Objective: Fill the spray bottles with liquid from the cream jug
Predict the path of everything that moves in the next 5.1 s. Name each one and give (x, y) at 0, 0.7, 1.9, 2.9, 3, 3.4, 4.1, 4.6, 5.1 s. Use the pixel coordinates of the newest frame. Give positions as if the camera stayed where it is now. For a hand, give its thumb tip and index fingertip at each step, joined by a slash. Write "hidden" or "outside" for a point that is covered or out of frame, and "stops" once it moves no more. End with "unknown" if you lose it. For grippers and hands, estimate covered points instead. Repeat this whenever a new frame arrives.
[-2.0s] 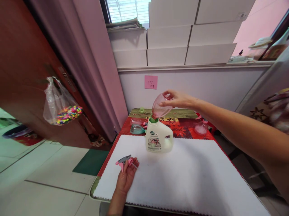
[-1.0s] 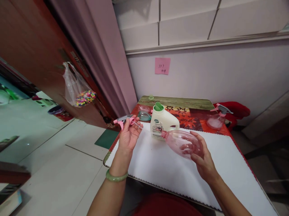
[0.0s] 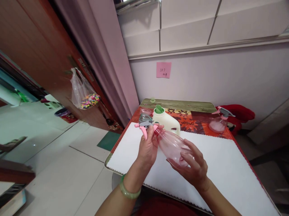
pink translucent spray bottle: (174, 147) (173, 148) (173, 153) (167, 159) (167, 159) (167, 156) (167, 156) (165, 159) (158, 152)
pink and grey spray head: (145, 126) (143, 127) (143, 130) (139, 133) (139, 134) (139, 134) (138, 133) (135, 134) (129, 132)
left hand: (152, 124)/(157, 125) (151, 127)/(156, 128) (153, 129)/(156, 132) (146, 136)/(155, 135) (145, 136)/(155, 136) (145, 134)/(152, 134) (146, 133)/(152, 134) (141, 135)/(151, 138) (138, 133)/(144, 135)
right hand: (171, 158)/(177, 154) (170, 159)/(172, 157) (171, 159)/(169, 162) (178, 149)/(159, 161) (177, 150)/(159, 160) (161, 170)/(175, 149) (162, 168)/(172, 154) (175, 150)/(158, 159) (157, 167)/(170, 143)

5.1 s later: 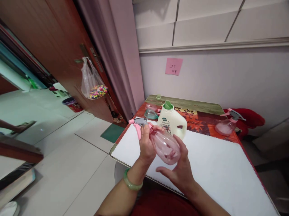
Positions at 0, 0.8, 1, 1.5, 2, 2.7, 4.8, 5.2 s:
pink translucent spray bottle: (166, 146) (166, 147) (166, 148) (163, 147) (163, 147) (137, 127) (147, 115) (147, 115)
pink and grey spray head: (140, 123) (143, 123) (144, 122) (145, 123) (149, 120) (148, 124) hidden hidden
pink translucent spray bottle: (225, 127) (225, 127) (225, 127) (225, 127) (225, 127) (225, 127) (226, 122) (211, 135)
pink and grey spray head: (234, 115) (234, 115) (234, 115) (234, 115) (234, 115) (234, 115) (244, 110) (239, 108)
left hand: (149, 124)/(154, 128) (149, 124)/(155, 126) (151, 125)/(159, 128) (149, 125)/(154, 126) (152, 136)/(158, 131) (139, 133)/(137, 123) (120, 141)/(117, 140) (191, 131)/(187, 123)
right hand: (164, 160)/(178, 138) (172, 153)/(170, 139) (172, 154)/(169, 142) (159, 164)/(169, 140) (173, 143)/(155, 153) (169, 157)/(170, 155) (225, 118)/(234, 119) (212, 139)/(211, 122)

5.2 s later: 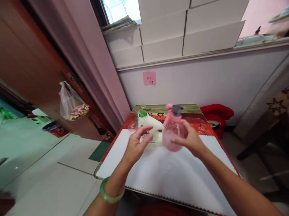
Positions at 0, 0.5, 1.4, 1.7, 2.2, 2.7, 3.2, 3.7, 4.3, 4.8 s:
pink translucent spray bottle: (174, 136) (144, 158) (139, 160) (130, 168) (144, 156) (144, 128) (139, 124) (139, 122) (141, 118) (142, 116)
pink and grey spray head: (174, 111) (123, 129) (120, 137) (111, 140) (104, 146) (114, 156) (112, 158) (112, 157) stops
left hand: (152, 135)/(152, 129) (135, 130)/(146, 130) (134, 133)/(143, 135) (123, 135)/(130, 134) (110, 142)/(113, 140) (124, 152)/(125, 151) stops
right hand: (170, 139)/(174, 123) (165, 141)/(143, 155) (163, 147)/(142, 160) (147, 171)/(161, 153) (169, 147)/(177, 134) (161, 116)/(164, 112) (157, 113)/(160, 109) (155, 111)/(159, 106) (157, 109)/(159, 104) (156, 108)/(159, 101)

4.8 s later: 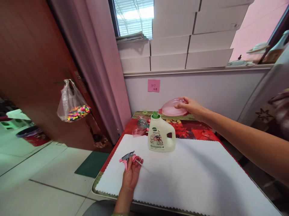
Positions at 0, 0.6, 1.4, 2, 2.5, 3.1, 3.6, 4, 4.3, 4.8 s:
pink translucent spray bottle: (174, 107) (173, 105) (165, 104) (158, 102) (157, 101) (160, 101) (173, 110) (186, 151) (185, 161) (181, 158)
pink and grey spray head: (127, 158) (127, 158) (128, 157) (128, 157) (128, 157) (128, 157) (129, 157) (120, 148) (123, 143) (127, 142)
left hand: (131, 158)/(134, 156) (131, 157)/(134, 156) (131, 157)/(134, 156) (132, 157)/(134, 156) (132, 157)/(134, 156) (132, 157)/(135, 155) (132, 157)/(135, 154) (122, 144)/(128, 142) (125, 137)/(132, 137) (131, 138)/(136, 138)
right hand: (175, 106)/(175, 102) (173, 105)/(173, 100) (162, 106)/(163, 98) (154, 104)/(154, 95) (153, 104)/(154, 94) (155, 101)/(158, 94) (177, 105)/(177, 107) (193, 150)/(187, 143) (193, 167)/(190, 147) (186, 167)/(187, 148)

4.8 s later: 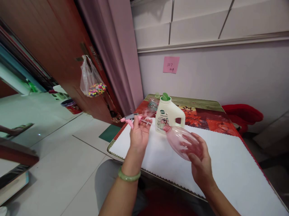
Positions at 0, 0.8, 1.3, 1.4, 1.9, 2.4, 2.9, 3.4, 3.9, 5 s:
pink translucent spray bottle: (183, 143) (182, 146) (177, 144) (177, 144) (179, 147) (172, 148) (171, 152) (156, 144) (137, 124) (147, 111)
pink and grey spray head: (131, 119) (131, 118) (148, 122) (148, 122) (151, 122) (146, 123) (146, 124) (141, 123) (149, 121) (157, 112)
left hand: (136, 116)/(140, 117) (136, 115)/(141, 116) (157, 119)/(158, 122) (157, 119)/(159, 122) (160, 122)/(164, 123) (154, 124)/(159, 125) (153, 125)/(159, 125) (156, 149)/(153, 139) (137, 130)/(135, 121) (148, 118)/(142, 106)
right hand: (187, 152)/(193, 135) (186, 155)/(191, 139) (170, 154)/(187, 142) (171, 153)/(183, 148) (173, 156)/(186, 140) (184, 144)/(164, 145) (181, 145)/(162, 152) (172, 146)/(163, 155) (177, 153)/(179, 153) (175, 153)/(178, 152)

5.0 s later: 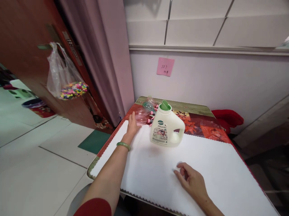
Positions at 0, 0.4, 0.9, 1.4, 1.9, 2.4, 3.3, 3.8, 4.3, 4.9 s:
cream jug with green spout: (166, 127) (166, 127) (167, 127) (139, 134) (137, 132) stops
left hand: (141, 127)/(134, 112) (156, 138)/(154, 134) (199, 138)/(189, 132) (130, 134)/(128, 131) (125, 137)/(114, 128) (169, 177)/(165, 156) (180, 164)/(175, 148) (179, 164)/(175, 149) (177, 162)/(172, 144) (185, 150)/(180, 144)
right hand: (176, 171)/(178, 169) (179, 169)/(179, 169) (181, 170)/(181, 170) (180, 171)/(180, 171) (187, 168)/(186, 166) (212, 159)/(220, 150) (179, 143)/(183, 132) (195, 143)/(201, 135) (220, 144)/(228, 138) (240, 151)/(238, 147)

